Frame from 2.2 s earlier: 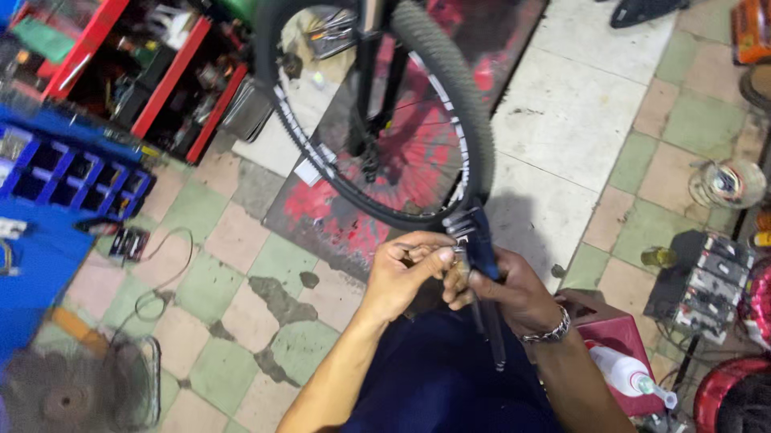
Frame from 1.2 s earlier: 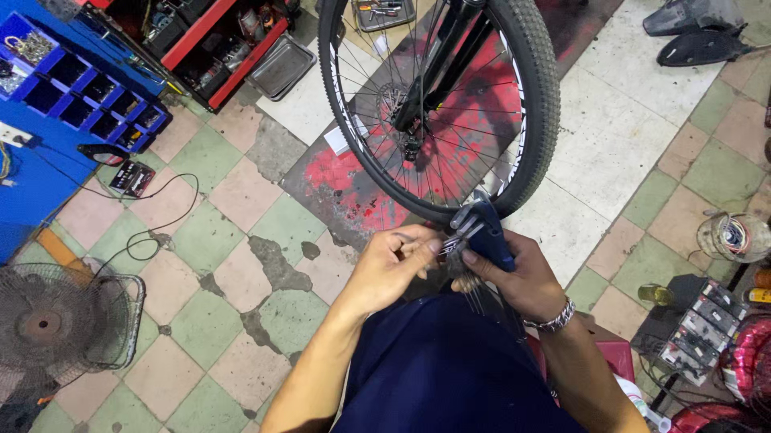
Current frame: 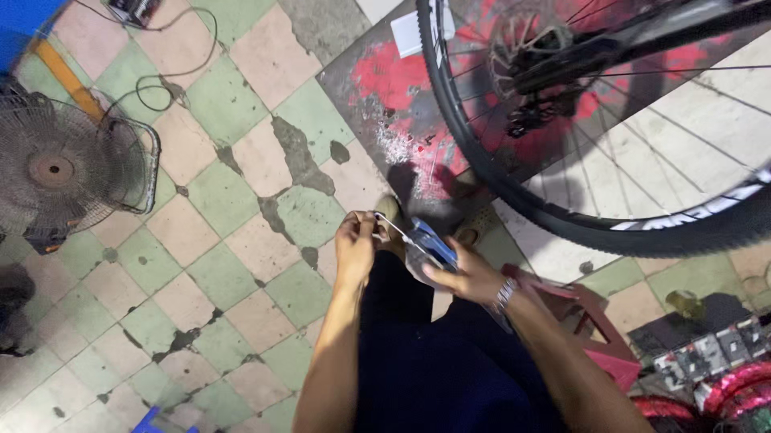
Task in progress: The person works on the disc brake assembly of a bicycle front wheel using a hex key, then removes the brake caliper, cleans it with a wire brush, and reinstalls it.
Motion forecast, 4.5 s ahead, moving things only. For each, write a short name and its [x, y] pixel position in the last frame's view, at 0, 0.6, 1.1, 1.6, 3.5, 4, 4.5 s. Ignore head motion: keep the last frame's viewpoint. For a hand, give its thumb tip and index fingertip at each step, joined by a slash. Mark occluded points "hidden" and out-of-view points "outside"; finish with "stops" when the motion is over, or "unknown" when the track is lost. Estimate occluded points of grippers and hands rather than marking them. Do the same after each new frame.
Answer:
hex key set in blue holder: [432, 250] [405, 198] [389, 171] stops
silver hex key: [393, 226] [333, 141] [365, 193] [380, 210] hidden hidden hidden
left hand: [369, 211]/[376, 221] [327, 123]/[326, 136] [361, 174]/[362, 173] [380, 178]/[380, 182] unknown
right hand: [425, 271]/[432, 249] [393, 188]/[399, 202] [386, 169]/[398, 164] [524, 171]/[547, 163] [227, 52]/[232, 20] outside outside

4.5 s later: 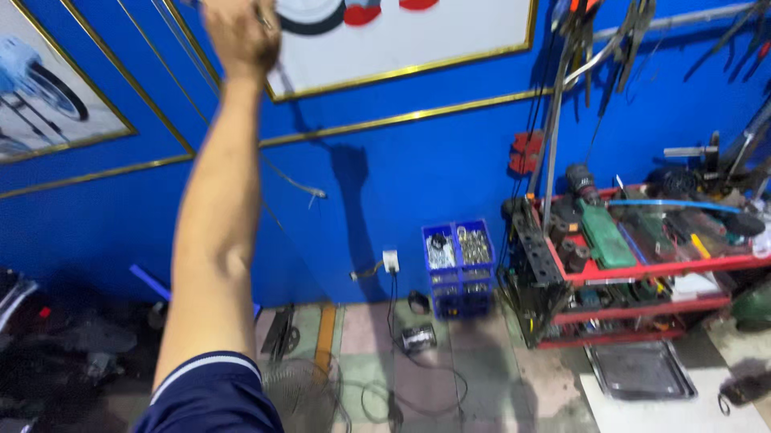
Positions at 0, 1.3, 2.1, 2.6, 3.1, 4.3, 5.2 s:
right hand: [522, 403]/[528, 386] outside unknown

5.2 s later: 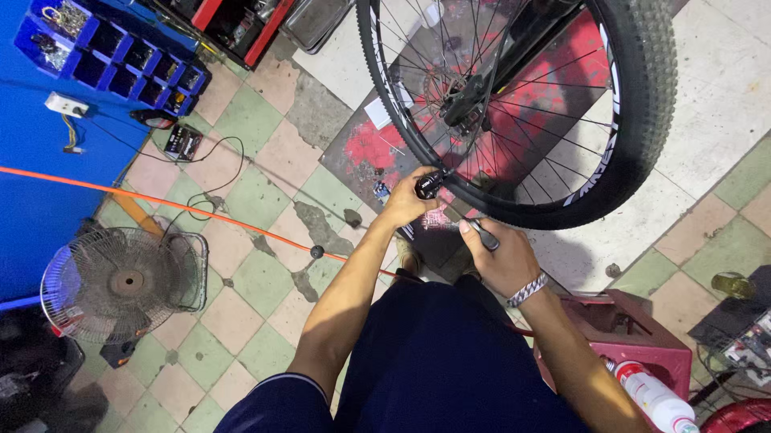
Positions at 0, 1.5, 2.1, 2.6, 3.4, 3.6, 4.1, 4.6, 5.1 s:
metal air blow gun: [479, 232] [494, 268] [495, 270] [504, 269] [513, 277] [522, 271] [449, 243] [368, 188] [369, 173]
orange air hose: [301, 248] [319, 243] [332, 234] [321, 248] [328, 238] [322, 240] [261, 204] [215, 177] [232, 168]
black brake caliper: [429, 184] [436, 202] [461, 205] [469, 206] [455, 203] [453, 204] [445, 148] stops
left hand: [439, 205]/[437, 173] [434, 174]/[448, 192] [446, 194]/[459, 192] [457, 198]/[465, 197] [452, 178]/[459, 199] [451, 179]/[458, 198] [437, 167]/[442, 167] [361, 217]/[360, 211] [360, 186]/[352, 176]
right hand: [463, 225]/[474, 238] [471, 252]/[480, 263] [474, 257]/[485, 267] [480, 255]/[490, 260] [491, 258]/[495, 262] [497, 251]/[494, 255] [459, 226]/[445, 226] [371, 193]/[370, 196] [407, 253]/[410, 257]

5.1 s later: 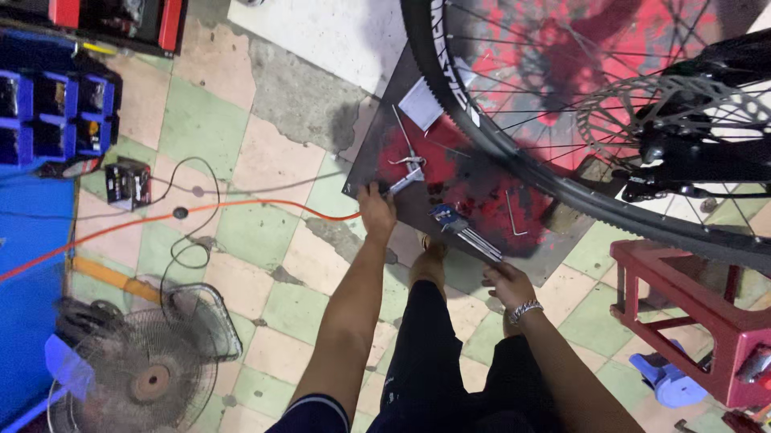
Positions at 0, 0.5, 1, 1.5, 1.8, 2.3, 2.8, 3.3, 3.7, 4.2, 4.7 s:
silver hex key: [448, 148] [448, 148] [448, 148] [464, 171] [474, 187] [493, 215] [601, 429] [648, 429] outside outside [653, 405]
orange air hose: [205, 207] [193, 218] stops
black brake caliper: [648, 189] [638, 223] [698, 252] outside outside outside outside outside outside outside outside
left hand: [391, 188]/[376, 175] [421, 194]/[397, 177] [460, 204]/[448, 191] [442, 152]/[438, 138] [450, 155]/[447, 143] [479, 209]/[465, 207] [542, 399]/[542, 380] [615, 390]/[616, 356] [669, 429]/[663, 394] outside/[676, 418] [604, 363]/[595, 347]
right hand: [484, 263]/[483, 263] [579, 208]/[619, 195] [618, 223]/[634, 221] [709, 284]/[629, 259] [717, 313]/[629, 282] [624, 323]/[597, 297] [594, 315]/[573, 306] [636, 321]/[594, 313] [666, 325]/[616, 321] [668, 330]/[627, 333] [628, 292]/[593, 285]

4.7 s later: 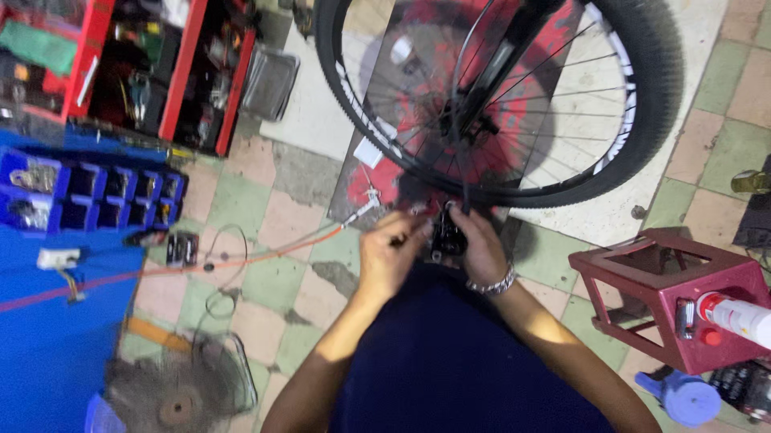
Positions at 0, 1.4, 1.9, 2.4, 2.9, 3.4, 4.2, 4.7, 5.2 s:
hex key set in blue holder: hidden [418, 246] [408, 247] [405, 244] [405, 254] [404, 244] [405, 247] [425, 264] [427, 216]
silver hex key: [424, 221] [390, 239] [370, 231] [367, 218] [364, 222] hidden hidden hidden hidden
thin silver hex key: hidden hidden hidden hidden hidden hidden [380, 235] [346, 229] [389, 237]
black brake caliper: [447, 235] hidden hidden hidden hidden hidden hidden hidden [540, 184]
left hand: [418, 222]/[417, 219] [378, 232]/[381, 232] [358, 223]/[364, 224] [358, 216]/[360, 215] [362, 216]/[363, 213] [380, 229]/[383, 221] [382, 241]/[377, 231] [339, 238]/[333, 232] [372, 246]/[368, 241]
right hand: [458, 210]/[446, 214] [415, 255]/[423, 237] [413, 246]/[403, 245] [409, 251]/[399, 248] [405, 260]/[400, 261] [412, 233]/[396, 245] [411, 247]/[401, 257] [422, 263]/[424, 265] [448, 222]/[455, 207]

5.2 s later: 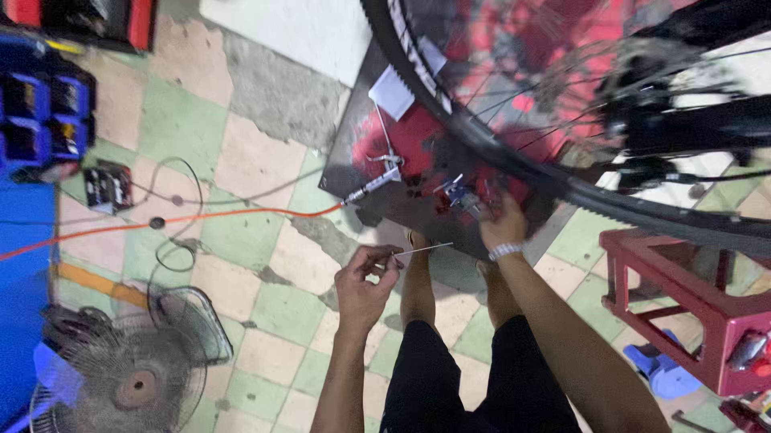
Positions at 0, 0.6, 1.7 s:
hex key set in blue holder: [465, 200] [490, 226] [490, 226]
thin silver hex key: [422, 249] [459, 317] [566, 390]
black brake caliper: [644, 174] [574, 173] [522, 305]
left hand: [394, 260]/[389, 253] [455, 273]/[452, 270] [567, 401]/[562, 380]
right hand: [488, 203]/[500, 183] [561, 190]/[585, 181] [583, 309]/[537, 307]

